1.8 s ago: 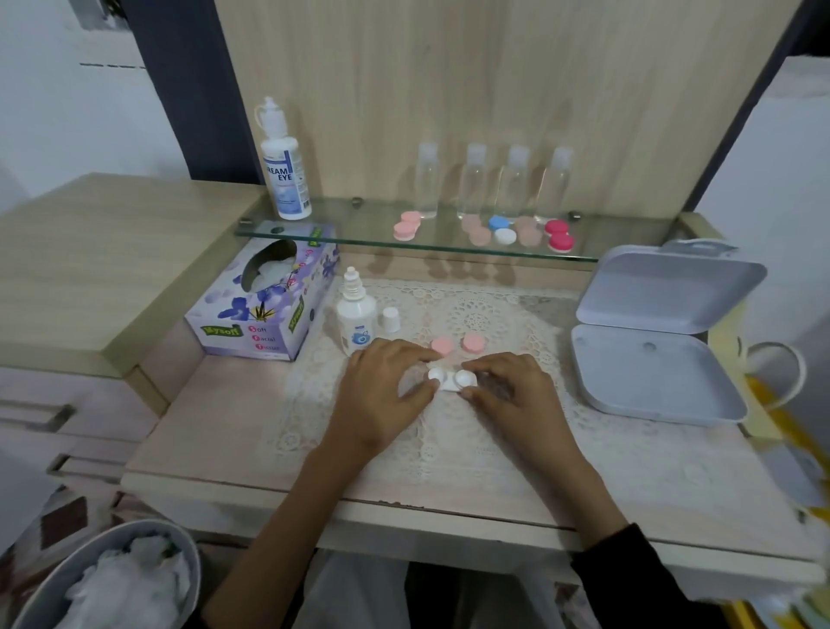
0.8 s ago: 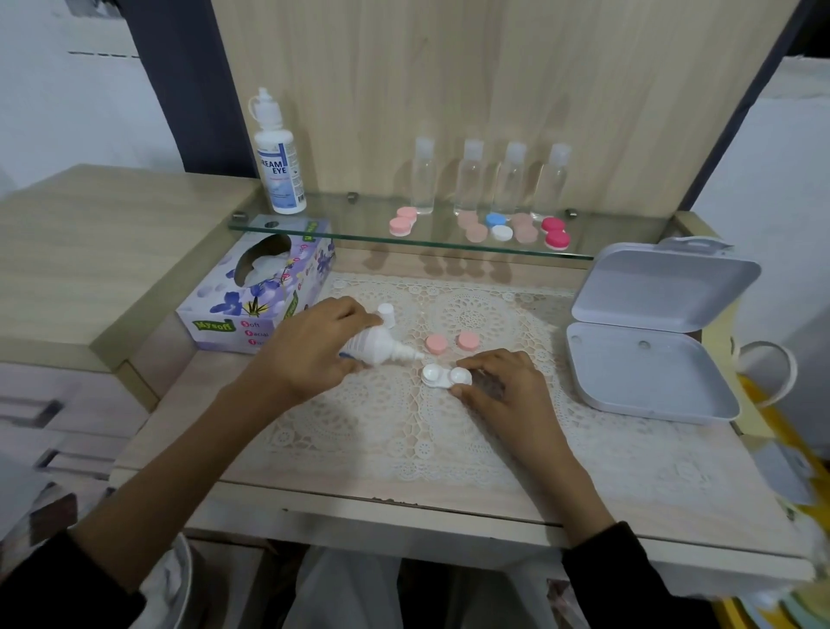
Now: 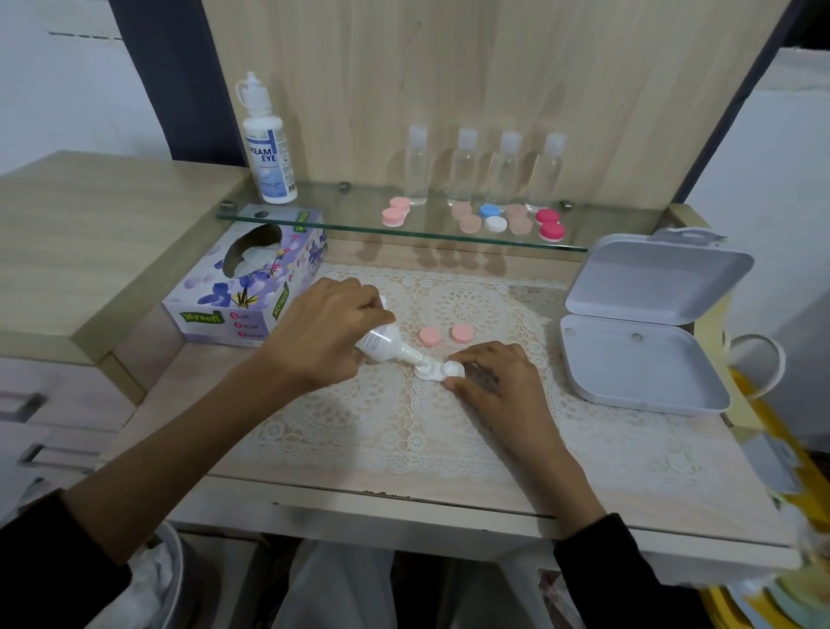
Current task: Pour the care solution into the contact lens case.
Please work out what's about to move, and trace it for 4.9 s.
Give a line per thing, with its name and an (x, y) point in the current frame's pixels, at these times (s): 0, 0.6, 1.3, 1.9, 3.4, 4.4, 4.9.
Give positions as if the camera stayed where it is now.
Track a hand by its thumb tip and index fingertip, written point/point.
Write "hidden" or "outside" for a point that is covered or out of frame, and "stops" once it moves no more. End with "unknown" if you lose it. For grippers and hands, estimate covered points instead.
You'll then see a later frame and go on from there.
small white solution bottle: (383, 342) (384, 343) (385, 337) (419, 346) (337, 300) (327, 308) (327, 308)
left hand: (354, 358)/(384, 320) (364, 360)/(385, 322) (372, 363)/(385, 313) (383, 344)/(413, 321) (363, 321)/(326, 289) (423, 334)/(429, 315) (421, 344)/(431, 325)

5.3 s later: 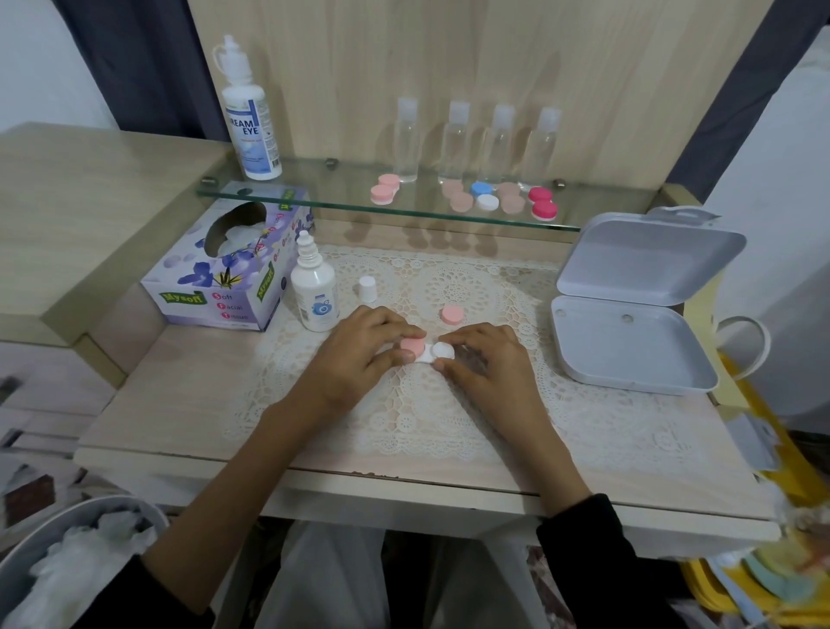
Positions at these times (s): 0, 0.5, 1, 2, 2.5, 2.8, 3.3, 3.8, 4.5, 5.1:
pink lens case cap: (451, 314) (451, 314) (451, 314) (451, 314) (451, 314) (451, 314) (452, 316) (441, 348) stops
right hand: (435, 357)/(438, 335) (435, 358)/(438, 337) (435, 357)/(436, 338) (434, 358)/(439, 336) (435, 357)/(438, 336) (433, 356)/(438, 336) (452, 319)/(443, 307) (442, 350)/(431, 338) (430, 359)/(431, 333) (424, 361)/(441, 343)

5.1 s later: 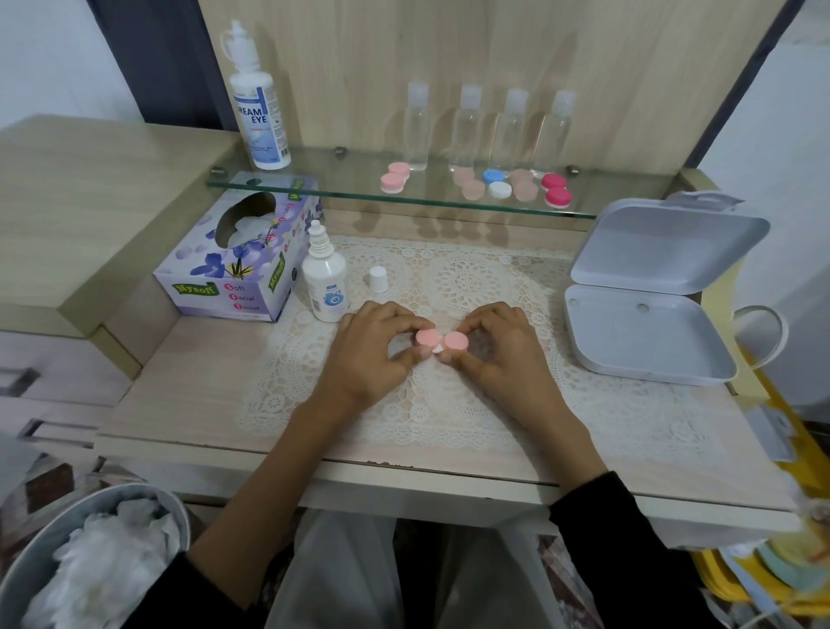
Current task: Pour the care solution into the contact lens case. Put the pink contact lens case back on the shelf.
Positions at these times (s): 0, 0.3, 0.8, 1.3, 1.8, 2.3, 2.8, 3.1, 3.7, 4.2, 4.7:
white contact lens case base: (440, 348) (440, 348) (440, 348) (439, 347) (439, 348) (439, 348) (441, 345) (444, 337) (451, 199) (430, 176) (433, 180)
pink lens case cap: (428, 337) (427, 338) (428, 338) (428, 337) (427, 337) (428, 337) (429, 333) (435, 324) (449, 183) (430, 165) (431, 166)
pink lens case cap: (455, 341) (454, 341) (456, 340) (455, 340) (454, 340) (455, 340) (457, 341) (460, 337) (461, 201) (432, 177) (433, 179)
left hand: (432, 346)/(433, 323) (431, 345)/(434, 323) (431, 347)/(432, 325) (432, 346)/(433, 325) (431, 347)/(432, 325) (432, 347)/(433, 324) (426, 345)/(418, 309) (422, 347)/(412, 305) stops
right hand: (437, 351)/(453, 334) (448, 348)/(446, 328) (443, 351)/(448, 330) (440, 348)/(446, 330) (440, 349)/(442, 330) (436, 352)/(451, 334) (446, 347)/(452, 334) (443, 344)/(453, 332) (445, 199)/(467, 204) (423, 176)/(453, 173) (444, 180)/(484, 169)

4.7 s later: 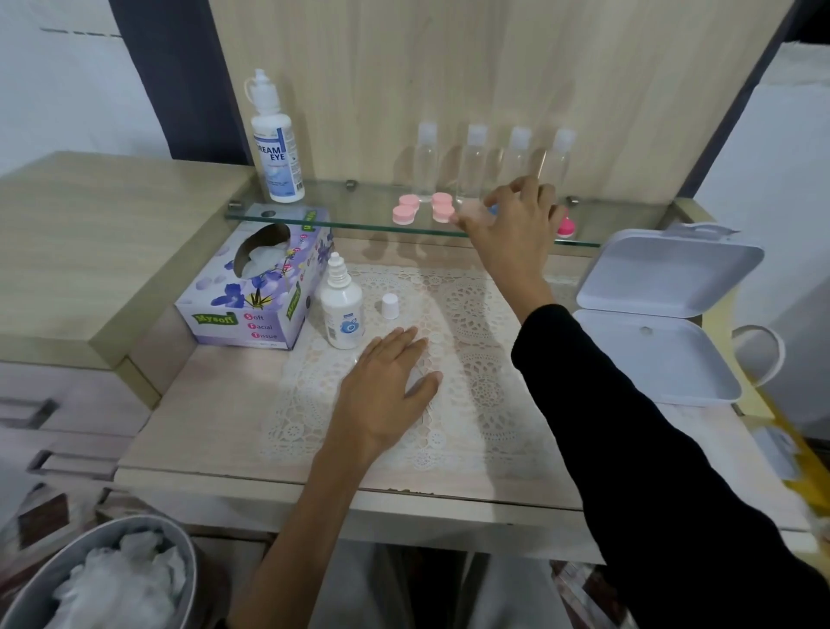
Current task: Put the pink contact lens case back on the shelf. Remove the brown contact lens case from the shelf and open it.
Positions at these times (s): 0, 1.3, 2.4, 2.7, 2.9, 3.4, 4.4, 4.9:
brown lens case cap: (471, 206) (445, 362) (444, 362) (445, 362) (445, 362) (444, 362) (444, 360) (442, 328)
left hand: (438, 370)/(426, 330) (444, 372)/(439, 338) (448, 368)/(448, 347) (447, 369)/(452, 343) (451, 367)/(442, 348) (451, 370)/(447, 340) (447, 367)/(452, 343) (442, 333)/(444, 312)
right hand: (453, 212)/(490, 200) (452, 368)/(454, 350) stops

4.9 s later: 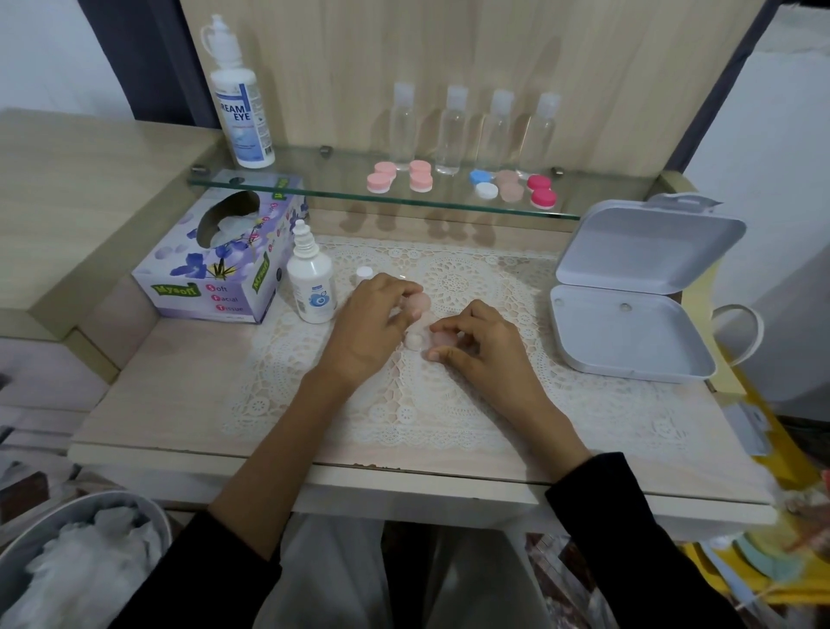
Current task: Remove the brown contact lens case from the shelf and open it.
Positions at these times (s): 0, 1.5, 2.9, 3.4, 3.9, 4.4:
brown lens case cap: (442, 338) (444, 339) (443, 338) (445, 338) (450, 322) (443, 307)
left hand: (417, 308)/(420, 286) (424, 343)/(425, 325) stops
right hand: (422, 349)/(428, 322) (419, 351)/(444, 339) (414, 344)/(447, 327) (422, 344)/(449, 327) (450, 328)/(439, 310) (442, 313)/(438, 289)

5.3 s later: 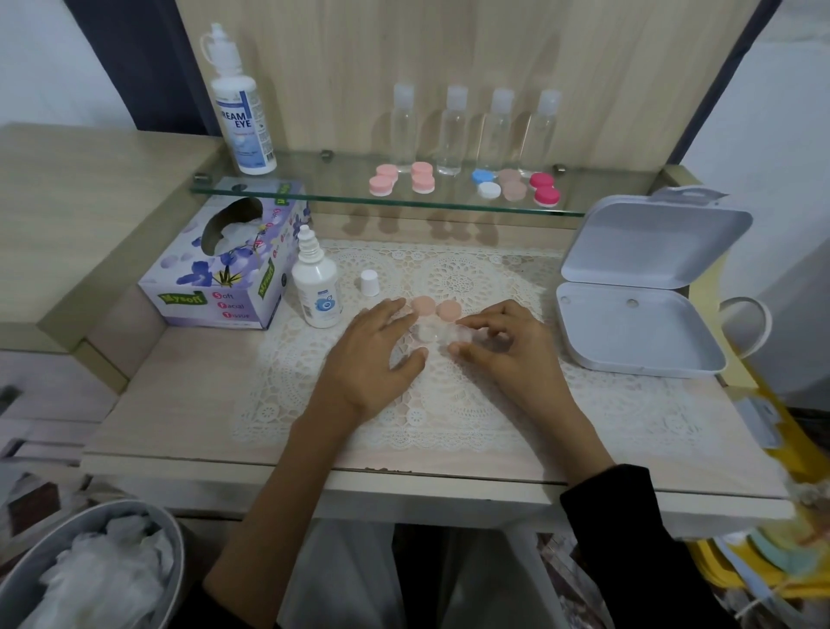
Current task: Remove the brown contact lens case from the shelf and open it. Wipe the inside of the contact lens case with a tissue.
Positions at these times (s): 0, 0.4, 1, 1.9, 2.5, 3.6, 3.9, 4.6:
clear contact lens case base: (444, 335) (507, 320) (632, 318) (627, 319) (535, 313) (436, 343) (435, 343) (442, 341)
left hand: (425, 347)/(413, 304) (424, 345)/(411, 298) (426, 344)/(411, 298) (423, 340)/(410, 296) (423, 341)/(410, 296) (422, 351)/(423, 328) (382, 306)/(390, 296) (239, 233)/(248, 232)
right hand: (444, 345)/(454, 322) (505, 321)/(518, 299) (626, 327)/(643, 309) (627, 332)/(634, 311) (526, 316)/(539, 299) (445, 351)/(453, 328) stops

